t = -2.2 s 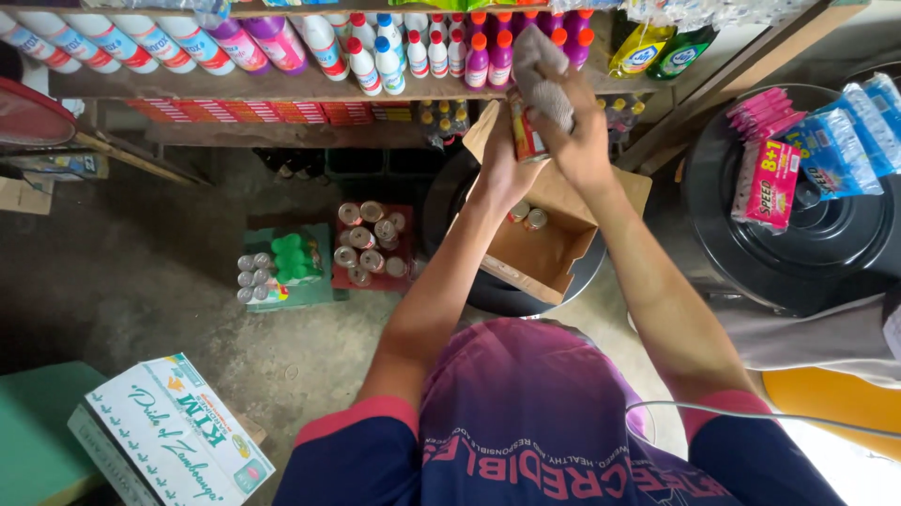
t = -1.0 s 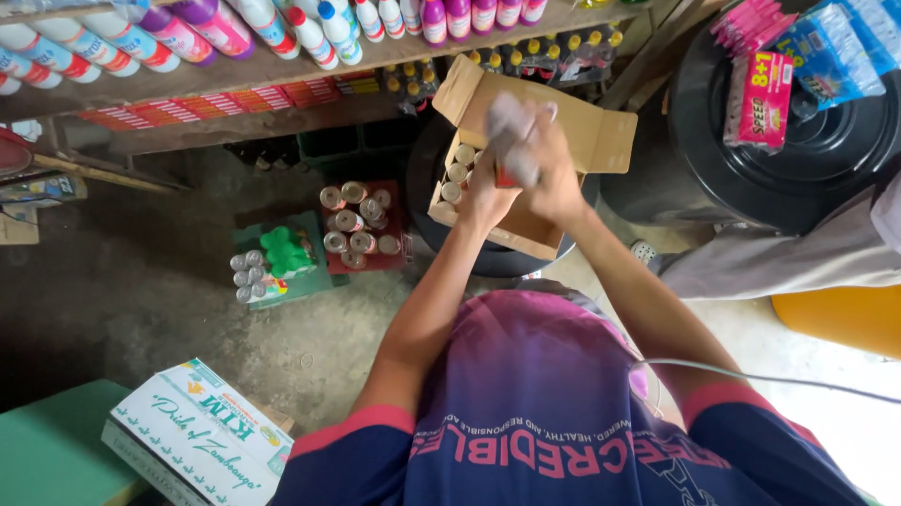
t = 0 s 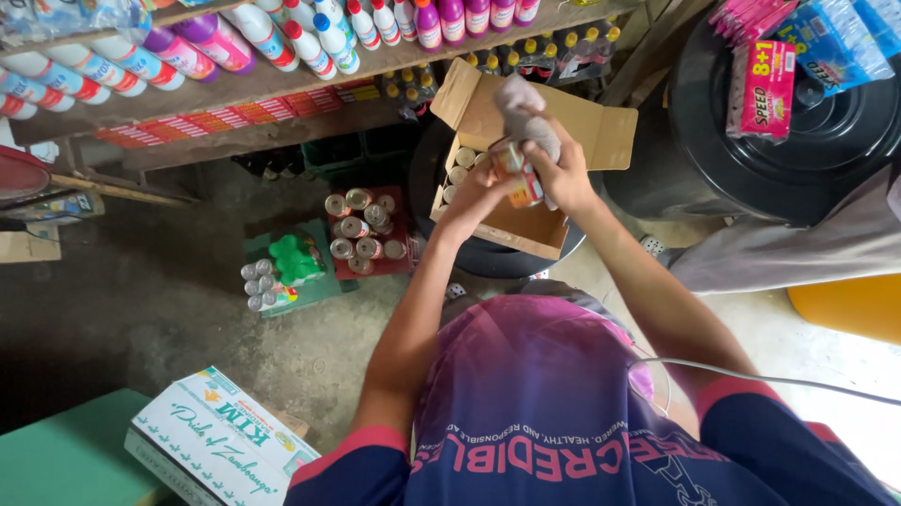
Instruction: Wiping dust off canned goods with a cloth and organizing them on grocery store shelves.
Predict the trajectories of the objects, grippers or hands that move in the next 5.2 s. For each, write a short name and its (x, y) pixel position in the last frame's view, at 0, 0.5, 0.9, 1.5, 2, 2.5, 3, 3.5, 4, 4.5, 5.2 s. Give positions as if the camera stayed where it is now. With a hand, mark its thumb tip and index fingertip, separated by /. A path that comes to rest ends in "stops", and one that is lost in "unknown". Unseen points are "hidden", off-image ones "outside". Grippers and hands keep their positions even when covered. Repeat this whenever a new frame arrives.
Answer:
grey wiping cloth: (528, 119) (544, 162) (528, 132) (525, 159) (559, 164) (555, 186) (552, 157) (534, 155) (531, 167) (536, 176) (565, 230)
red and yellow Lucky 7 can: (517, 174) (515, 171) (509, 166) (501, 115) (492, 99) outside hidden hidden hidden hidden hidden
left hand: (527, 162)/(523, 153) (533, 192)/(495, 156) (529, 194)/(497, 168) (496, 129)/(524, 141) (474, 106)/(488, 76) outside unknown
right hand: (522, 152)/(524, 117) (552, 134)/(516, 146) (503, 162)/(516, 134) (528, 213)/(523, 185) (555, 189)/(553, 167) (561, 209)/(553, 186) (545, 177)/(535, 160) (528, 173)/(530, 160) (527, 180)/(526, 168) (537, 184)/(526, 176) (589, 204)/(585, 210)

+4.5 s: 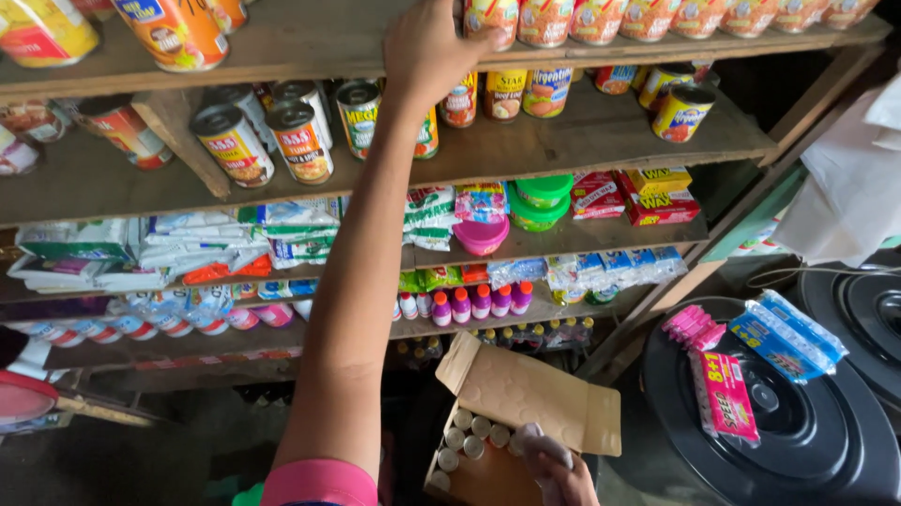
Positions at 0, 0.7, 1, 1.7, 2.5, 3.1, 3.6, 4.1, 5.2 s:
grey wiping cloth: (545, 448) outside outside outside (542, 504) (471, 411) (475, 403) (475, 437) (515, 422)
red and yellow Lucky 7 can: (473, 447) (473, 447) (473, 447) (476, 437) (470, 446) (463, 457) (462, 439) hidden (488, 430)
left hand: (502, 34)/(464, 2) (484, 403)/(480, 407) (459, 456)/(451, 444) (480, 448)/(458, 431) (491, 441)/(519, 442) (431, 431)/(455, 415) (433, 405)/(464, 401) (454, 407)/(468, 405) (477, 413)/(486, 401)
right hand: (547, 458)/(535, 446) (600, 487)/(596, 490) outside outside outside/(530, 503) (476, 465)/(462, 434) (465, 451)/(466, 406) (467, 485)/(465, 442) (494, 459)/(497, 423)

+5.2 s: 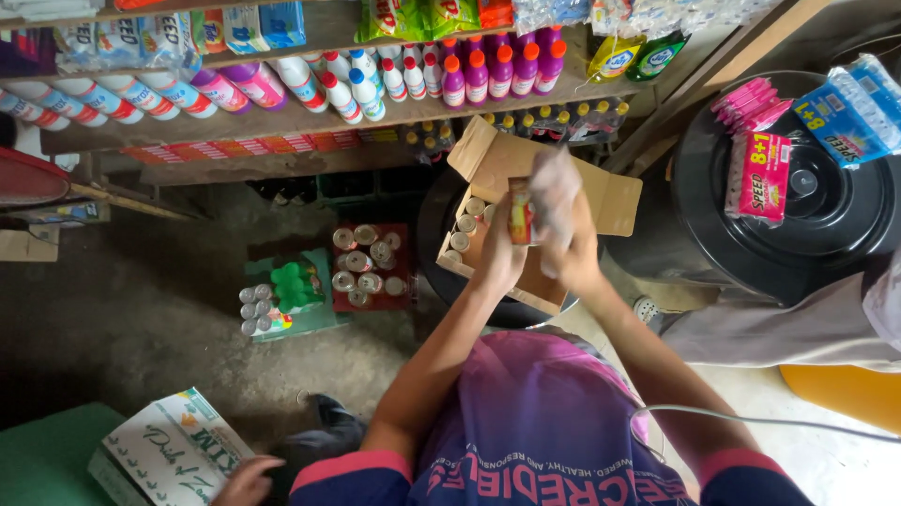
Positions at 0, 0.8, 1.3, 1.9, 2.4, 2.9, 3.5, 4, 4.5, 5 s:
grey wiping cloth: (555, 201) (522, 212) (555, 190) (548, 196) (471, 206) (368, 249) (529, 194) (594, 226) (593, 187) (585, 203)
red and yellow Lucky 7 can: (522, 212) (523, 210) (523, 208) (522, 212) (464, 236) (391, 288) (515, 242) (557, 208) (558, 223) (553, 207)
left hand: (509, 197)/(519, 185) (494, 190)/(517, 189) (505, 191)/(521, 184) (531, 207)/(525, 200) (493, 254)/(472, 228) (412, 284)/(392, 264) (527, 241)/(515, 220) (579, 234)/(551, 182) (569, 219)/(556, 187) (579, 202)/(539, 188)
right hand: (529, 237)/(535, 204) (512, 260)/(509, 222) (539, 230)/(539, 199) (539, 228)/(552, 188) (478, 219)/(470, 193) (362, 272)/(357, 243) (517, 194)/(524, 184) (579, 200)/(570, 203) (588, 210)/(588, 193) (577, 186)/(567, 190)

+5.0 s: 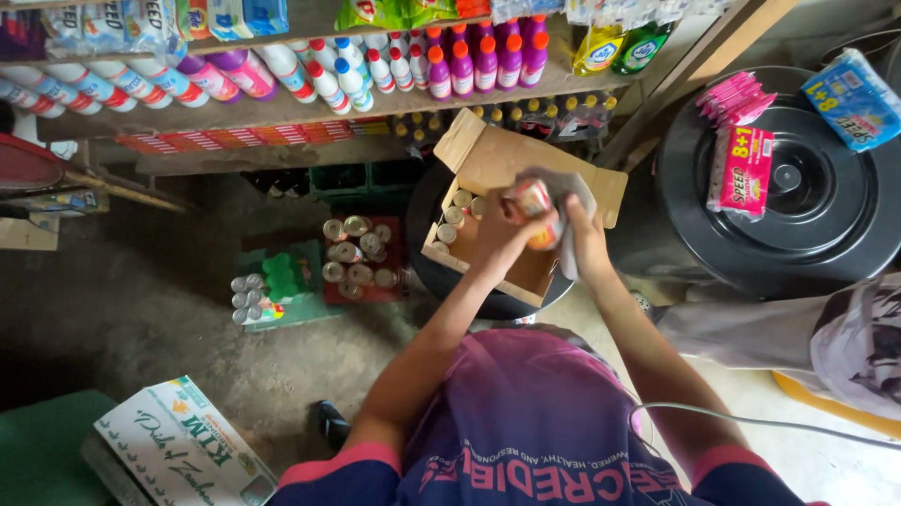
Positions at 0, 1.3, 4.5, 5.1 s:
grey wiping cloth: (569, 211) (620, 222) (539, 247) (515, 317)
red and yellow Lucky 7 can: (536, 214) (509, 134) hidden hidden
left hand: (562, 210)/(524, 194) (527, 176)/(513, 125) outside (432, 257)/(430, 257)
right hand: (561, 194)/(553, 197) (641, 200)/(630, 192) (572, 249)/(552, 245) (511, 305)/(515, 308)

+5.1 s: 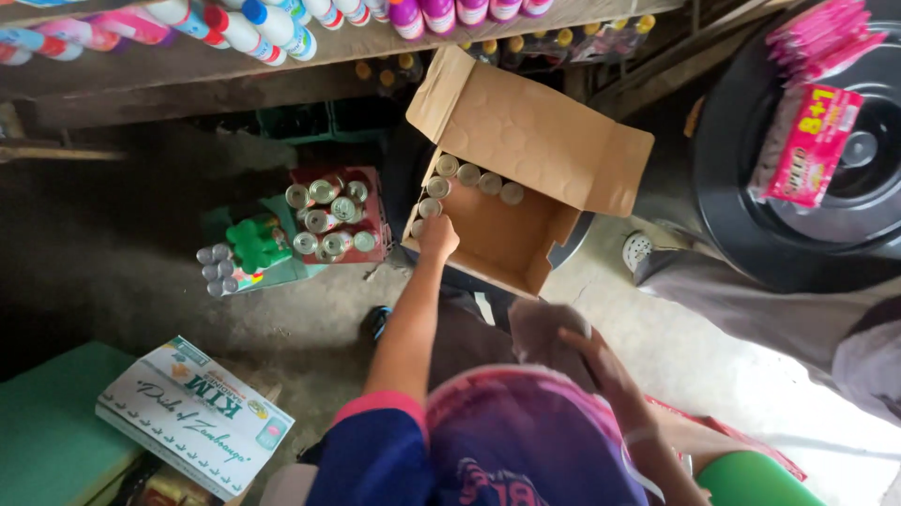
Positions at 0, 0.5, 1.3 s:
grey wiping cloth: (549, 337) (558, 353) (465, 324)
left hand: (447, 232)/(446, 231) (464, 227)/(458, 233) (453, 294)/(444, 264)
right hand: (546, 329)/(548, 320) (576, 344)/(568, 341) (472, 312)/(470, 304)

